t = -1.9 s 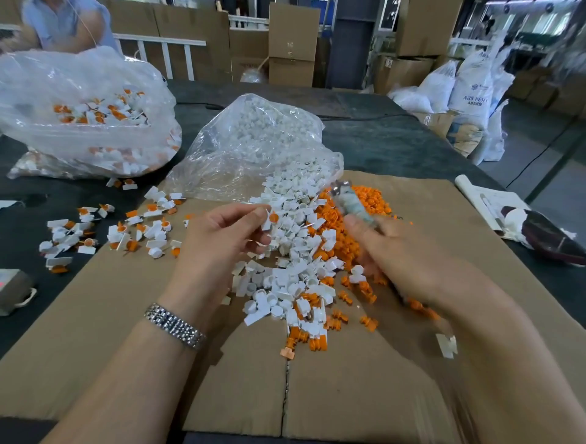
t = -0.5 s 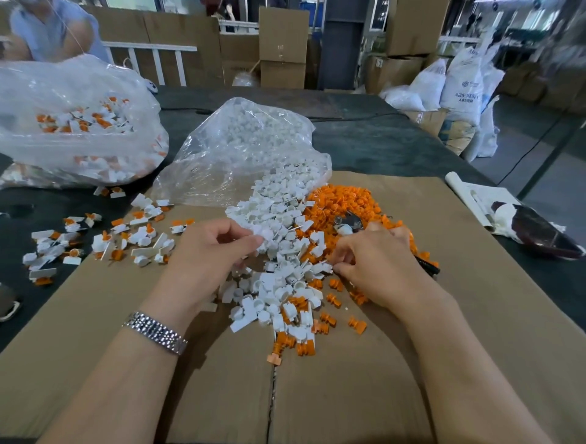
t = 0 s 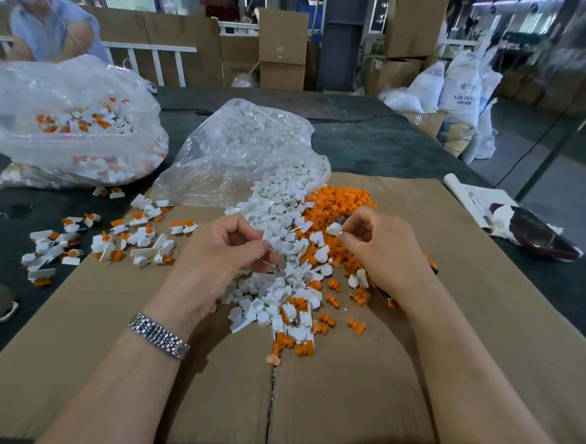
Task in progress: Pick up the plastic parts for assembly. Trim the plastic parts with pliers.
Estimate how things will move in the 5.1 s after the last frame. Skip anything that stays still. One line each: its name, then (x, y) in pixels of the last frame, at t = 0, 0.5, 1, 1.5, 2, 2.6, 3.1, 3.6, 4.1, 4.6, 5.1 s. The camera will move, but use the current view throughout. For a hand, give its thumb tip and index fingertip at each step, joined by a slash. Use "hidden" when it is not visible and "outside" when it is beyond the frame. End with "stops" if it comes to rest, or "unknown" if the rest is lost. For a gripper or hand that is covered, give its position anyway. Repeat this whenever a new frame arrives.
pliers with taped grip: (336, 229) (336, 229) (336, 229) (336, 229) (336, 229) (336, 229) (336, 229) (356, 238) (336, 225) (297, 251) (298, 254)
white plastic piece: (268, 247) (274, 244) (279, 245) (285, 239) (281, 233) (279, 233) (280, 232) (270, 227) (253, 214) (252, 214) (257, 222)
orange plastic piece: hidden hidden hidden (293, 234) (293, 230) (288, 237) (289, 237) (278, 231) (262, 215) (260, 216) (265, 224)
left hand: (268, 247)/(261, 246) (275, 249)/(267, 244) (280, 254)/(282, 238) (285, 241)/(289, 225) (280, 240)/(286, 223) (282, 241)/(281, 237) (281, 240)/(284, 236) (274, 234)/(272, 229) (256, 216)/(251, 213) (259, 218)/(253, 218) (261, 225)/(257, 230)
right hand: (342, 232)/(341, 233) (331, 254)/(332, 247) (328, 222)/(328, 223) (299, 233)/(300, 234) (292, 245)/(297, 230) (287, 248)/(291, 222) (289, 244)/(292, 227) (348, 250)/(375, 249) (334, 249)/(325, 251) (280, 260)/(300, 282) (278, 257)/(302, 283)

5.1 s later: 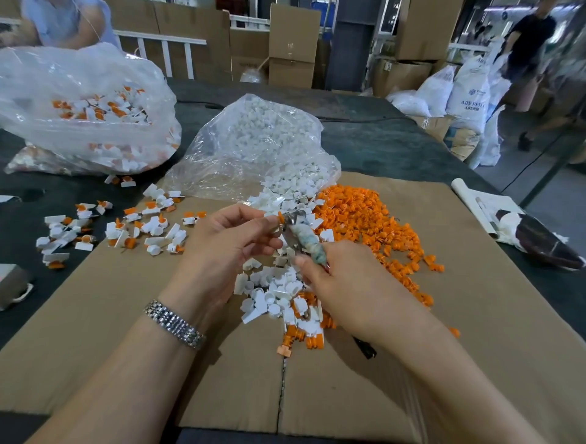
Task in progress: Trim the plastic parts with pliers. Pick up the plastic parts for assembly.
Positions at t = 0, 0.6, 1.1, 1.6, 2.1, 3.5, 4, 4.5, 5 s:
pliers with taped grip: (313, 249) (367, 228) (360, 233) (419, 260) stops
white plastic piece: hidden hidden hidden (270, 225) (298, 236) (298, 233) (292, 228) (294, 228) (295, 235)
orange plastic piece: hidden hidden hidden hidden (324, 222) (305, 226) (304, 225) (305, 226) (303, 233)
left hand: (276, 220)/(272, 224) (226, 214)/(232, 205) (254, 235)/(260, 230) (269, 228)/(270, 215) (288, 242)/(298, 228) (292, 232)/(300, 221) (290, 229)/(300, 220) (294, 225)/(303, 220) (293, 234)/(301, 230)
right hand: (292, 252)/(314, 278) (349, 231)/(374, 233) (341, 243)/(365, 232) (347, 258)/(337, 253) (329, 220)/(327, 220) (310, 224)/(312, 233) (304, 234)/(309, 229) (307, 236)/(305, 217) (307, 240)/(305, 221)

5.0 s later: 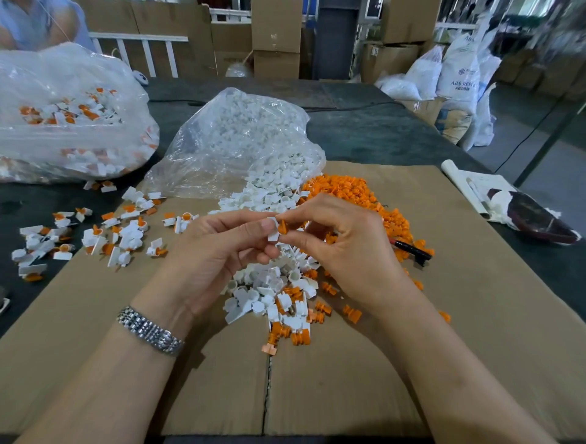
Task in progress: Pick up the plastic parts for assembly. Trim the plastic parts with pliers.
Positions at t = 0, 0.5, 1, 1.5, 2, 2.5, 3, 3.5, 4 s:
pliers with taped grip: (403, 247) (403, 247) (350, 228) (356, 196) (289, 239) (268, 243) (306, 209) (342, 221) (398, 251)
white plastic piece: (274, 230) (274, 227) (267, 221) (250, 210) (239, 202) (250, 217) (209, 207) (146, 257) (146, 257)
orange plastic piece: (282, 227) (283, 230) (277, 225) (260, 212) (249, 204) (255, 210) (212, 201) hidden hidden
left hand: (271, 229)/(280, 224) (278, 237)/(281, 226) (274, 233)/(274, 224) (258, 218)/(262, 214) (251, 207)/(254, 205) (249, 212)/(254, 214) (208, 199)/(212, 197) (240, 253)/(242, 246) (241, 219)/(242, 225)
right hand: (286, 234)/(284, 215) (287, 236)/(287, 216) (336, 224)/(358, 214) (352, 211)/(353, 229) (284, 253)/(296, 284) (265, 244)/(284, 282) (301, 217)/(325, 245) (330, 231)/(358, 221) (323, 261)/(337, 253)

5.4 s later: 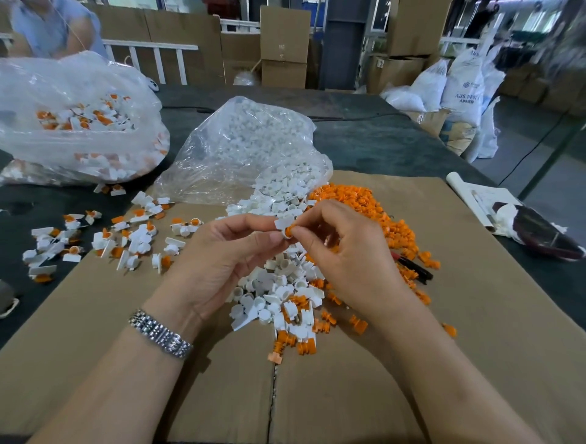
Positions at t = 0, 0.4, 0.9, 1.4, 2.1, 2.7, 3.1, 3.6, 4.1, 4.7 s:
pliers with taped grip: (405, 262) (405, 262) (405, 262) (405, 262) (405, 262) (356, 241) (369, 205) (295, 248) (280, 250) (363, 220)
white plastic piece: (284, 224) (286, 229) (275, 218) (282, 224) (280, 230) (272, 223) (260, 214) (257, 213) (257, 216) hidden
orange plastic piece: (288, 233) (291, 233) (286, 219) (292, 223) (288, 230) (281, 227) (270, 216) (266, 216) (264, 217) hidden
left hand: (277, 244)/(281, 231) (290, 242)/(292, 222) (279, 239)/(278, 218) (283, 228)/(284, 222) (280, 231)/(283, 227) (276, 231)/(275, 223) (268, 218)/(266, 214) (264, 216)/(262, 216) (263, 218)/(263, 221) (204, 216)/(210, 210)
right hand: (294, 231)/(296, 230) (293, 232)/(300, 237) (293, 232)/(292, 209) (294, 233)/(294, 212) (292, 237)/(288, 220) (345, 252)/(375, 257) (355, 217)/(358, 238) (284, 254)/(298, 288) (266, 248)/(299, 282) (346, 225)/(370, 224)

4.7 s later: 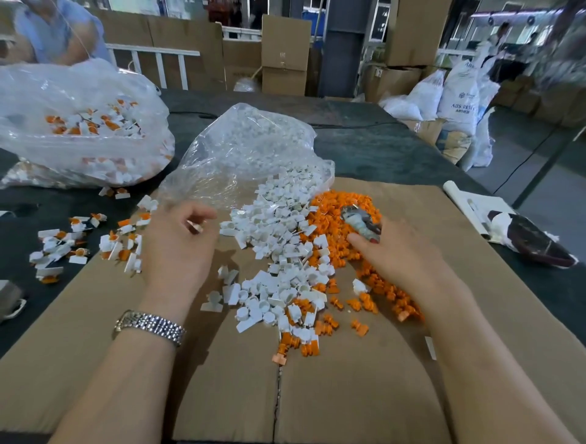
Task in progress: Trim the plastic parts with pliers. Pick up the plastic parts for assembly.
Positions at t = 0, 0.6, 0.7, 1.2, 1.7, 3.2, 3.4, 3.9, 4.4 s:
pliers with taped grip: (365, 227) (360, 238) (425, 268) (425, 268) (425, 268) (425, 268) (425, 268) (367, 240) (323, 245)
white plastic piece: hidden (251, 252) (260, 242) (282, 236) (291, 244) (291, 236) (285, 237) (274, 229) (268, 223)
orange plastic piece: hidden hidden hidden hidden (299, 239) (301, 239) (294, 239) (283, 232) (277, 224)
left hand: (211, 220)/(217, 214) (251, 243)/(254, 245) (256, 242)/(260, 240) (280, 251)/(284, 232) (300, 249)/(295, 232) (297, 247)/(294, 237) (295, 250)/(288, 240) (285, 239)/(277, 230) (278, 230)/(272, 226)
right hand: (348, 231)/(370, 230) (340, 242)/(352, 229) (337, 253)/(341, 245) (331, 235)/(326, 233) (306, 238)/(307, 239) (302, 247)/(302, 230) (306, 245)/(306, 223) (365, 250)/(381, 259) (302, 256)/(316, 281)

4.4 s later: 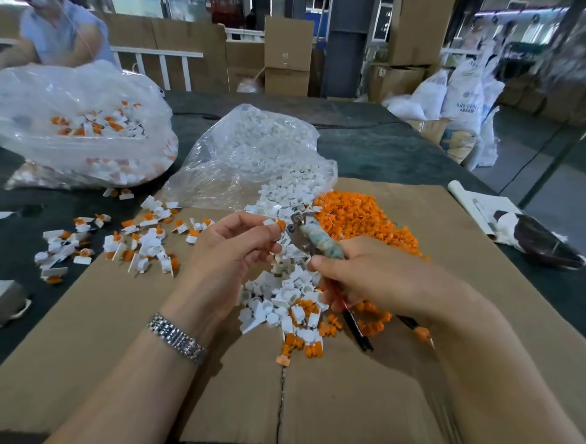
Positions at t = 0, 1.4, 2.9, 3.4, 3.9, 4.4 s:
pliers with taped grip: (327, 245) (357, 218) (430, 277) stops
white plastic piece: hidden hidden hidden (256, 243) (290, 248) (298, 244)
orange plastic piece: hidden hidden hidden (339, 234) (310, 235) (305, 241)
left hand: (281, 231)/(274, 227) (210, 220)/(219, 210) (261, 255)/(262, 246) (257, 243)/(258, 235) (306, 257)/(293, 236) (299, 242)/(297, 227)
right hand: (305, 257)/(319, 282) (337, 225)/(354, 236) (347, 246)/(348, 243) (341, 236)/(337, 232) (313, 237)/(312, 234) (309, 241)/(305, 239)

